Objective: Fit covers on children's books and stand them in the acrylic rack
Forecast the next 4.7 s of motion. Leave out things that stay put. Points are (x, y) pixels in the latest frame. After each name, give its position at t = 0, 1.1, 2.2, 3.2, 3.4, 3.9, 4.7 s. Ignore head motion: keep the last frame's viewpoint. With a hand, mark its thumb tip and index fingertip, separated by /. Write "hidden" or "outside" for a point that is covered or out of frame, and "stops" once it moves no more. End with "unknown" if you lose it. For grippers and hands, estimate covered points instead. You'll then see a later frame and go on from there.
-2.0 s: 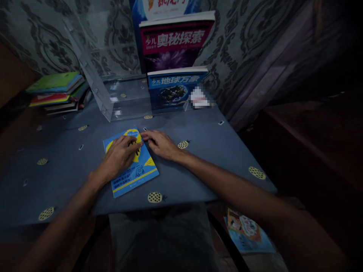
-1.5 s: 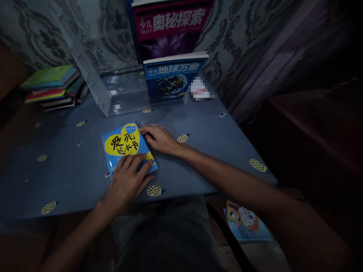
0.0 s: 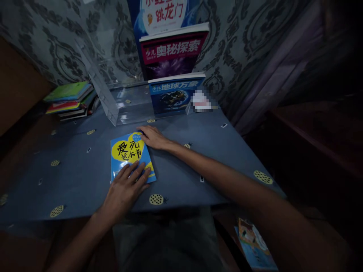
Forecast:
blue book with yellow heart cover: (131, 157) (124, 163) (127, 160) (125, 160) (125, 160) (124, 162) (124, 164)
left hand: (146, 182)/(151, 171) (149, 161)/(146, 152) (147, 157)/(147, 151) (146, 157)/(148, 152) (145, 157)/(148, 153) (147, 159)/(148, 154) (113, 193)/(111, 172)
right hand: (141, 135)/(135, 131) (159, 146)/(152, 146) (159, 148)/(152, 147) (162, 152)/(152, 152) (162, 153)/(152, 153) (163, 158)/(153, 161) (157, 158)/(150, 159)

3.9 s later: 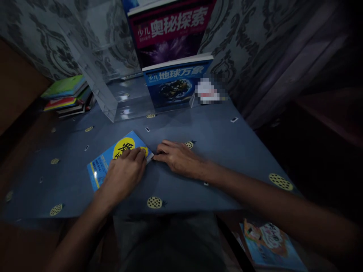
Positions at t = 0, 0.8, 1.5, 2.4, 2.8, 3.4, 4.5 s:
blue book with yellow heart cover: (120, 162) (121, 164) (127, 147) stops
left hand: (144, 158)/(146, 152) (109, 194)/(106, 172) (122, 181)/(124, 164) (132, 172)/(132, 164) (129, 172)/(133, 164) (128, 170)/(133, 164) (131, 166)/(132, 157)
right hand: (162, 157)/(152, 159) (155, 157)/(148, 157) (155, 137)/(150, 135) (150, 155)/(142, 154) (151, 161)/(144, 160) (151, 170)/(142, 169) (146, 144)/(144, 136)

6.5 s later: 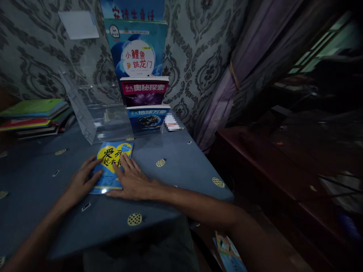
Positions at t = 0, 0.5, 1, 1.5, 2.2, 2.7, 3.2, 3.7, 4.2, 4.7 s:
blue book with yellow heart cover: (111, 165) (116, 170) (120, 169) (117, 170) (119, 172) (115, 162) (108, 159) (110, 159) (112, 159) (121, 157)
left hand: (103, 170)/(103, 160) (115, 162)/(111, 150) (117, 178)/(113, 164) (102, 160)/(95, 150) (109, 165)/(107, 154) (96, 152)/(97, 145) (108, 160)/(109, 159) (115, 160)/(112, 159) (115, 161)/(112, 158) (112, 162)/(112, 161)
right hand: (105, 197)/(114, 164) (120, 189)/(121, 163) (123, 175)/(127, 157) (126, 176)/(129, 157) (127, 170)/(133, 149) (127, 161)/(126, 156) (131, 161)/(132, 159) (132, 160)/(131, 158) (133, 160)/(133, 158) (134, 157)/(133, 156)

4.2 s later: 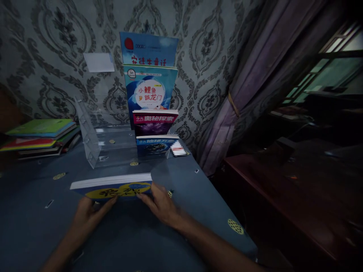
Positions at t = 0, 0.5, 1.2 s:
blue book with yellow heart cover: (114, 193) (124, 190) (130, 179)
left hand: (118, 196)/(114, 190) (114, 196)/(113, 193) (115, 182)/(113, 179)
right hand: (137, 194)/(136, 191) (139, 191)/(137, 189) (145, 179)/(141, 181)

